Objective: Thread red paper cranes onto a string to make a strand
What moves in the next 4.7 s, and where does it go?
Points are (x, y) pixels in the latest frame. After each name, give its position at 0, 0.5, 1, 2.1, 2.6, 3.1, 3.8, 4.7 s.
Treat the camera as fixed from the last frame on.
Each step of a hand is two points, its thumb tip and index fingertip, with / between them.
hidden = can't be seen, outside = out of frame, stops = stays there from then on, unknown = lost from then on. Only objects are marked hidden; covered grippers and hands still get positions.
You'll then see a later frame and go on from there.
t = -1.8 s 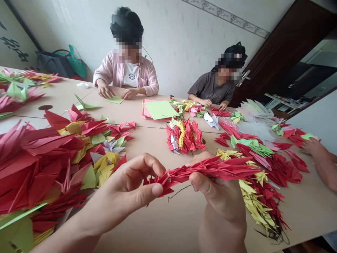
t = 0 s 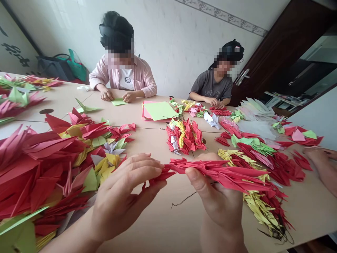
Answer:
thick strand of red paper cranes: (205, 170) (203, 168) (189, 163) (199, 162) (202, 168) (195, 167) (205, 165) (211, 162)
left hand: (156, 180)/(163, 173) (157, 177)/(163, 169) (157, 183)/(161, 176) (164, 200)/(163, 163) (158, 180)/(157, 170) (158, 183)/(158, 177) (162, 191)/(163, 168) (161, 179)/(162, 158)
right hand: (185, 167)/(193, 176) (185, 166)/(190, 175) (180, 164)/(188, 183) (185, 166)/(187, 175) (186, 167)/(190, 166) (176, 172)/(176, 164) (183, 168)/(191, 164) (186, 162)/(195, 155)

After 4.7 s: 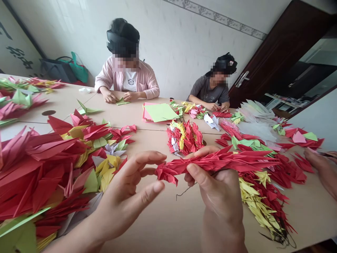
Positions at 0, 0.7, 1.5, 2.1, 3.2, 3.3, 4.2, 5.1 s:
thick strand of red paper cranes: (211, 163) (212, 168) (213, 175) (207, 169) (199, 166) (196, 166) (181, 169) (172, 183)
left hand: (162, 180)/(163, 159) (155, 168)/(160, 161) (150, 164)/(158, 156) (157, 166)/(161, 169) (164, 179)/(164, 161) (164, 178)/(165, 163) (167, 193)/(173, 158) (169, 201)/(175, 197)
right hand: (187, 163)/(195, 157) (186, 166)/(196, 159) (183, 173)/(198, 164) (180, 172)/(188, 165) (179, 168)/(185, 161) (176, 168)/(183, 162) (169, 183)/(170, 190) (186, 178)/(179, 162)

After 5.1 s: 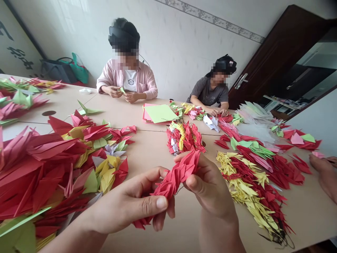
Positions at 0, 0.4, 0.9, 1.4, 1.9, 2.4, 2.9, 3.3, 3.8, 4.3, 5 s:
thick strand of red paper cranes: (171, 183) (171, 181) (167, 183) (164, 184) (163, 186) (164, 192) (156, 196) (157, 194) (157, 195) (159, 193) (161, 189)
left hand: (169, 199)/(174, 196) (168, 189)/(172, 196) (164, 175)/(174, 187) (162, 169)/(175, 185) (159, 167)/(176, 179) (161, 171)/(179, 188) (163, 169)/(170, 191) (167, 172)/(172, 190) (165, 172)/(169, 196) (164, 171)/(172, 199) (163, 166)/(173, 180)
right hand: (185, 177)/(179, 162) (189, 177)/(178, 161) (187, 170)/(178, 158) (184, 162)/(174, 153) (184, 165)/(175, 157) (185, 180)/(172, 167) (175, 192)/(162, 169) (177, 180)/(172, 167) (173, 191)/(169, 158) (169, 191)/(169, 154) (168, 187)/(170, 152)

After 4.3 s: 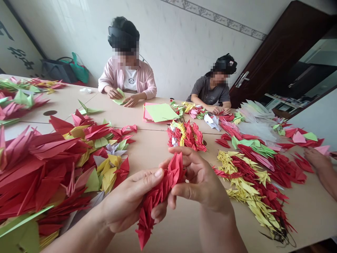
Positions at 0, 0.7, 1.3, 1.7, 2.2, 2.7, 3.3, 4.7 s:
thick strand of red paper cranes: (161, 192) (162, 187) (168, 179) (169, 185) (167, 187) (156, 178) (160, 207) (199, 200)
left hand: (166, 170)/(173, 198) (164, 165)/(175, 179) (164, 182)/(172, 152) (169, 188)/(176, 152) (168, 187)/(178, 157) (163, 166)/(169, 156) (175, 189)/(170, 193) (184, 206)/(185, 165)
right hand: (171, 190)/(171, 153) (170, 186)/(171, 151) (179, 179)/(182, 146) (174, 193)/(174, 152) (174, 194)/(169, 159) (174, 174)/(172, 154) (179, 196)/(173, 215) (272, 158)/(245, 186)

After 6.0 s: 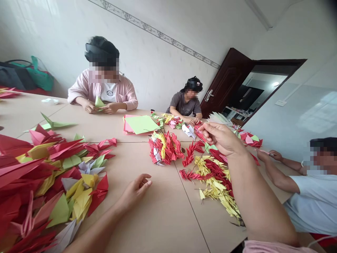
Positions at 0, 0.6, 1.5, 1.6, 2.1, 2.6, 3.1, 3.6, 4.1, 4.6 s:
loose strand of small red paper cranes: (192, 176) (192, 176) (192, 176) (192, 176) (192, 176) (192, 176) (192, 176) (192, 176) (192, 176) (210, 173)
left hand: (153, 179)/(152, 179) (151, 176)/(151, 178) (149, 174)/(150, 176) (149, 174)/(150, 176) (149, 176)/(149, 178) (148, 175)/(148, 178) (148, 175)/(148, 178) (150, 175)/(149, 176) (152, 176)/(149, 175) (153, 176)/(150, 176)
right hand: (200, 123)/(199, 131) (181, 115)/(179, 117) (163, 112)/(163, 112) (167, 114)/(168, 112) (163, 162)/(168, 148) (163, 145)/(164, 136) (160, 152)/(164, 138) (172, 173)/(176, 156) (210, 178)/(211, 169) (213, 169)/(214, 167)

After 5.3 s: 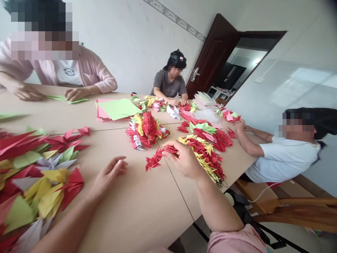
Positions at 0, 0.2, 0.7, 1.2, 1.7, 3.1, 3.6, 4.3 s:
loose strand of small red paper cranes: (160, 155) (124, 188) (129, 179) (120, 188) (113, 197) (113, 205) (111, 207) (108, 207)
left hand: (124, 160)/(126, 159) (102, 154)/(111, 152) (129, 192)/(129, 173) (107, 203)/(110, 184) (92, 212)/(94, 196) (99, 216)/(100, 201) (100, 217)/(100, 199) (99, 216)/(99, 198)
right hand: (163, 151)/(162, 147) (156, 174)/(151, 155) (163, 191)/(158, 185) (152, 202)/(151, 206) (166, 180)/(166, 185) (143, 194)/(141, 194) (126, 205)/(125, 199) (119, 209)/(119, 199)

